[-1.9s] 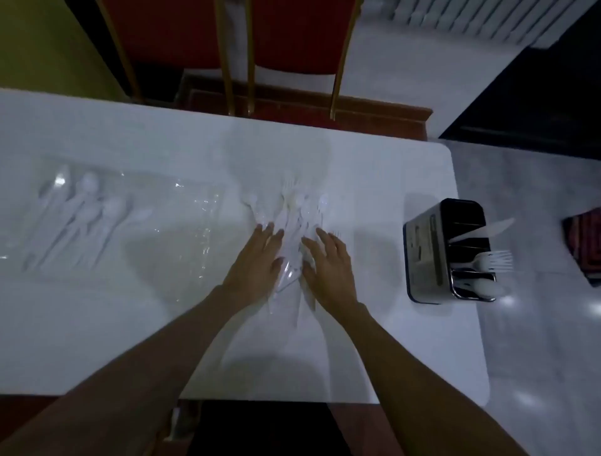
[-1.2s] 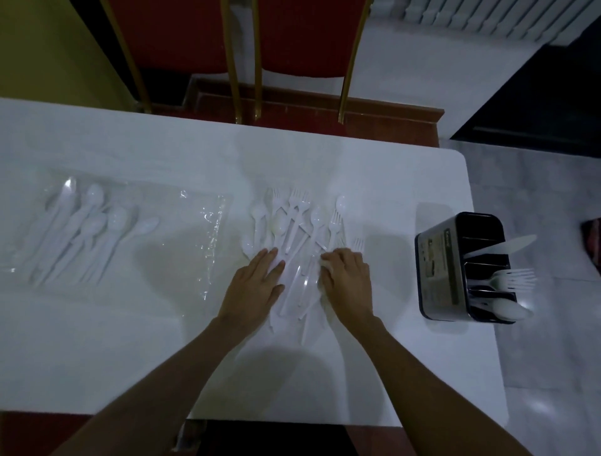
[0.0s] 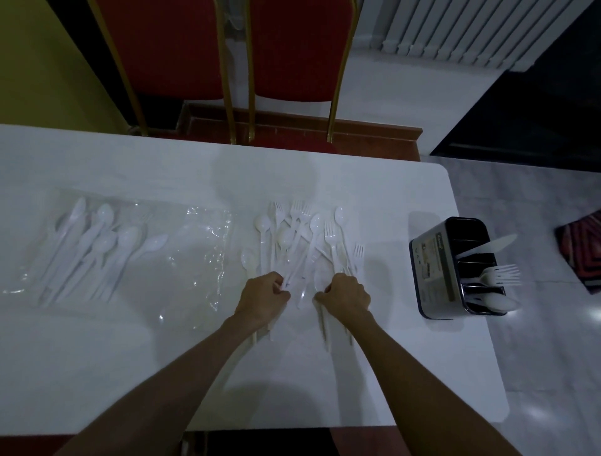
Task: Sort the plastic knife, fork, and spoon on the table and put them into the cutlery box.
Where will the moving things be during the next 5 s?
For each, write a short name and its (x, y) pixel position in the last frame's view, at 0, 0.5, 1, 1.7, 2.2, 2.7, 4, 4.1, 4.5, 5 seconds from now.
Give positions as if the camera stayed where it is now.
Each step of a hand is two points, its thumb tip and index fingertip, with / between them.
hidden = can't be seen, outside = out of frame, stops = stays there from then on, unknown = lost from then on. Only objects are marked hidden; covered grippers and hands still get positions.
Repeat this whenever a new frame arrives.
bunch of white plastic knives: (278, 290) (271, 291) (267, 291) (260, 292) (252, 286) (266, 247) (465, 246) stops
bunch of white plastic knives: (321, 299) (319, 294) (313, 272) (313, 270) (313, 285) (329, 283) (493, 244) stops
left hand: (285, 292)/(284, 290) (289, 273)/(286, 269) (283, 288)/(274, 290) (263, 300)/(264, 297) (258, 293)/(254, 300) (274, 258)/(274, 268) (462, 240)/(472, 237) (450, 244)/(464, 230) (326, 265)/(333, 251) (271, 305)/(274, 275)
right hand: (317, 292)/(330, 293) (313, 298)/(327, 295) (306, 262)/(316, 274) (315, 264)/(326, 271) (304, 288)/(316, 289) (321, 304)/(327, 303) (508, 247)/(497, 235) (526, 240)/(512, 218) (421, 232)/(407, 225) (335, 303)/(338, 299)

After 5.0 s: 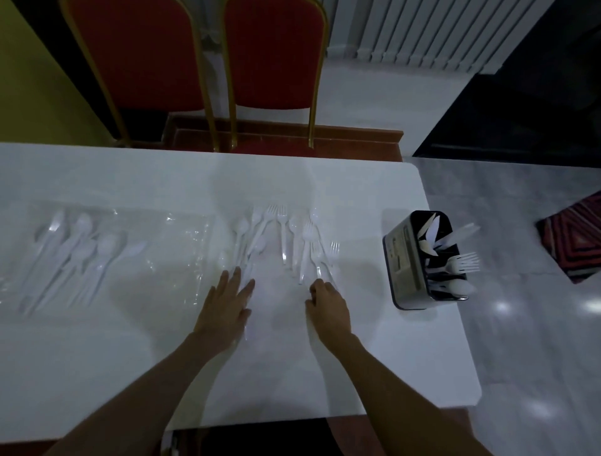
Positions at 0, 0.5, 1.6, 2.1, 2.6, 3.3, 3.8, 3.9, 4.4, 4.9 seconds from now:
bunch of white plastic knives: hidden hidden (257, 284) (262, 296) (237, 286) (221, 296) (210, 290) (211, 292) (208, 293) (219, 317)
bunch of white plastic knives: hidden hidden (321, 285) (318, 272) (287, 266) (295, 263) (292, 264) (292, 265) (294, 263) (285, 262)
left hand: (248, 304)/(251, 275) (275, 305)/(284, 282) (257, 303)/(255, 304) (270, 302)/(266, 298) (256, 278)/(254, 269) (236, 263)/(228, 268) (220, 265)/(213, 267) (229, 258)/(223, 256) (230, 288)/(230, 289) (248, 328)/(241, 329)
right hand: (311, 299)/(313, 296) (331, 281)/(335, 274) (321, 290)/(330, 290) (319, 280)/(326, 282) (282, 265)/(283, 276) (291, 255)/(289, 263) (288, 258)/(286, 265) (288, 258)/(287, 265) (291, 259)/(290, 268) (287, 269)/(286, 277)

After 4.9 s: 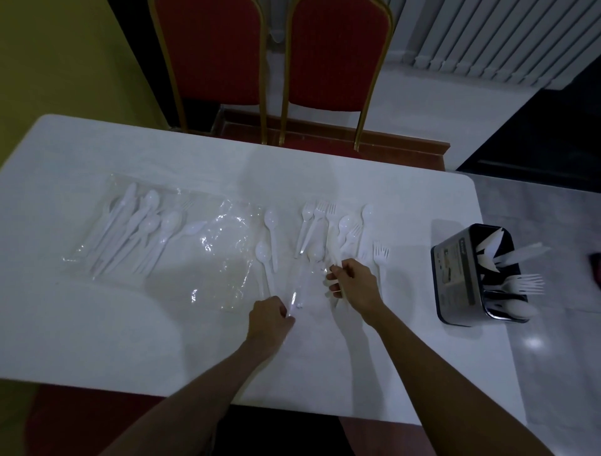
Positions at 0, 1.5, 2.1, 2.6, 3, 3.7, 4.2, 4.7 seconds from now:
bunch of white plastic knives: (269, 303) (296, 248) (484, 204) (501, 234) (500, 249) (496, 247) stops
bunch of white plastic knives: (335, 259) (379, 253) (558, 230) (514, 240) (507, 253) (518, 257) stops
left hand: (292, 318)/(285, 318) (305, 267)/(301, 269) (506, 236)/(501, 232) (498, 255)/(491, 255) (486, 256)/(498, 248) (348, 252)/(357, 237) (284, 278)/(272, 275) (312, 280)/(297, 279)
right hand: (337, 266)/(334, 274) (375, 260)/(377, 256) (559, 239)/(566, 240) (513, 258)/(520, 255) (526, 267)/(518, 248) (458, 237)/(440, 213) (341, 283)/(331, 261) (339, 297)/(334, 279)

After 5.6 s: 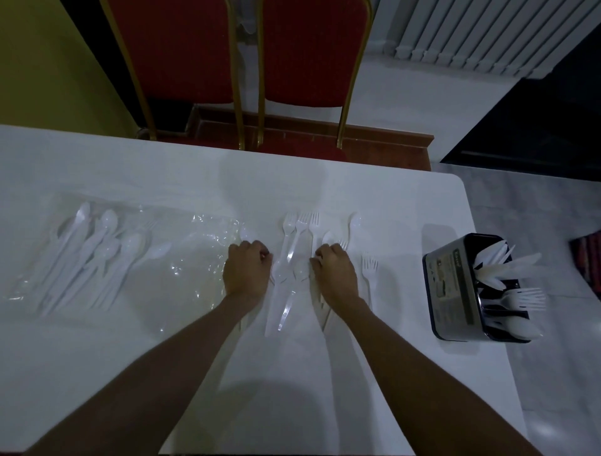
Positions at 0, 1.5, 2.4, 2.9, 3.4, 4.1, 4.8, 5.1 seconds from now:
bunch of white plastic forks: hidden (295, 248) (337, 286) (334, 267) (330, 269) (454, 254) (512, 272) (520, 278)
bunch of white plastic forks: (329, 277) (374, 265) (386, 288) (381, 286) (381, 276) (547, 269) (546, 263) (532, 271)
left hand: (267, 251)/(265, 253) (302, 249)/(299, 245) (340, 300)/(330, 299) (340, 275)/(327, 266) (337, 281)/(328, 277) (480, 278)/(458, 276) (516, 287)/(505, 277) (516, 293)/(511, 281)
right hand: (317, 255)/(319, 253) (368, 256)/(375, 271) (375, 296)/(383, 295) (373, 292)/(377, 293) (370, 288)/(375, 288) (519, 281)/(537, 294) (526, 272)/(535, 287) (505, 302)/(518, 297)

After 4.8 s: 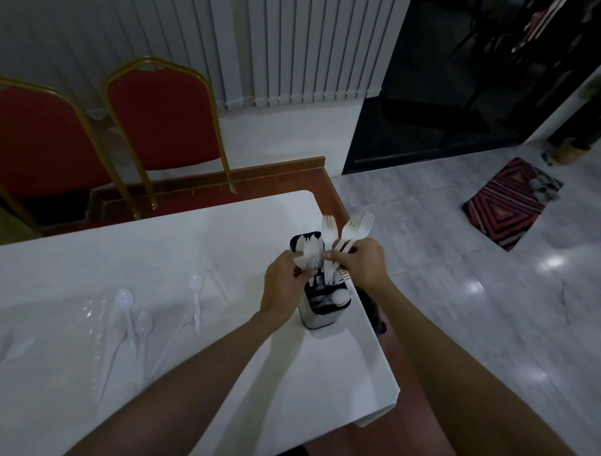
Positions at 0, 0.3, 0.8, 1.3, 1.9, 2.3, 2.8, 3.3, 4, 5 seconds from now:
bunch of white plastic forks: (309, 259) (317, 261) (318, 276) stops
bunch of white plastic forks: (342, 243) (339, 251) (331, 265) (336, 268) (343, 272) stops
bunch of white plastic spoons: hidden hidden hidden hidden (121, 329) (121, 352) (140, 326) (140, 342) (145, 345) (234, 258)
bunch of white plastic spoons: hidden hidden hidden hidden (198, 294) (202, 297) (210, 276) (215, 277) (187, 327) (309, 270)
left hand: (315, 269)/(307, 264) (318, 273)/(314, 265) (321, 290)/(311, 266) (283, 296)/(277, 264) (109, 350)/(107, 344) (109, 358)/(105, 360) (133, 320)/(123, 324) (137, 348)/(115, 354) (135, 352)/(134, 365) (235, 277)/(235, 272)
right hand: (324, 255)/(340, 263) (323, 283)/(334, 275) (331, 289)/(322, 262) (299, 273)/(292, 240) (198, 308)/(200, 305) (197, 304)/(204, 299) (209, 284)/(212, 278) (213, 287)/(225, 283) (155, 343)/(188, 334) (293, 280)/(301, 283)

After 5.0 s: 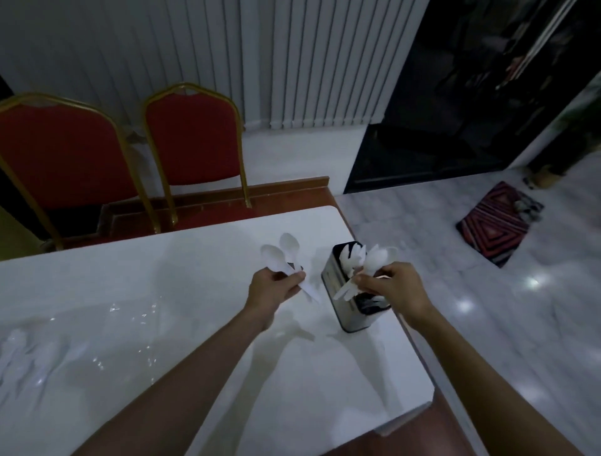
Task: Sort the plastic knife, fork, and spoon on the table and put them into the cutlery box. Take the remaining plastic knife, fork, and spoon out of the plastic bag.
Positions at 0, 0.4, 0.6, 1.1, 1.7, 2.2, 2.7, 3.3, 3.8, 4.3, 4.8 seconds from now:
clear plastic bag of cutlery: (61, 365) (61, 365) (61, 365) (61, 365) (61, 365) (61, 365) (63, 373) (74, 373) (95, 369) (105, 366) (148, 360)
bunch of white plastic spoons: (287, 263) (351, 282) (360, 288) (368, 303) (383, 302) (383, 302) (383, 302) (383, 302) (383, 302) (383, 302) hidden
bunch of white plastic spoons: (364, 273) (394, 282) (387, 284) (382, 297) (390, 296) (390, 296) (390, 296) (390, 296) (390, 296) (390, 296) hidden
left hand: (303, 277)/(299, 273) (374, 288)/(363, 291) (376, 295)/(368, 295) (382, 304)/(379, 284) (263, 299)/(259, 281) (162, 378)/(134, 376) (131, 380)/(136, 375) (116, 364)/(121, 373) (77, 343)/(79, 350) (106, 335)/(94, 349) outside
right hand: (356, 279)/(362, 282) (385, 289)/(390, 287) (381, 296)/(385, 292) (391, 306)/(381, 282) (303, 285)/(294, 258) (199, 340)/(190, 323) (155, 350)/(160, 355) (157, 345)/(154, 352) (192, 345)/(193, 356) (153, 361)/(161, 317) (139, 345)/(132, 350)

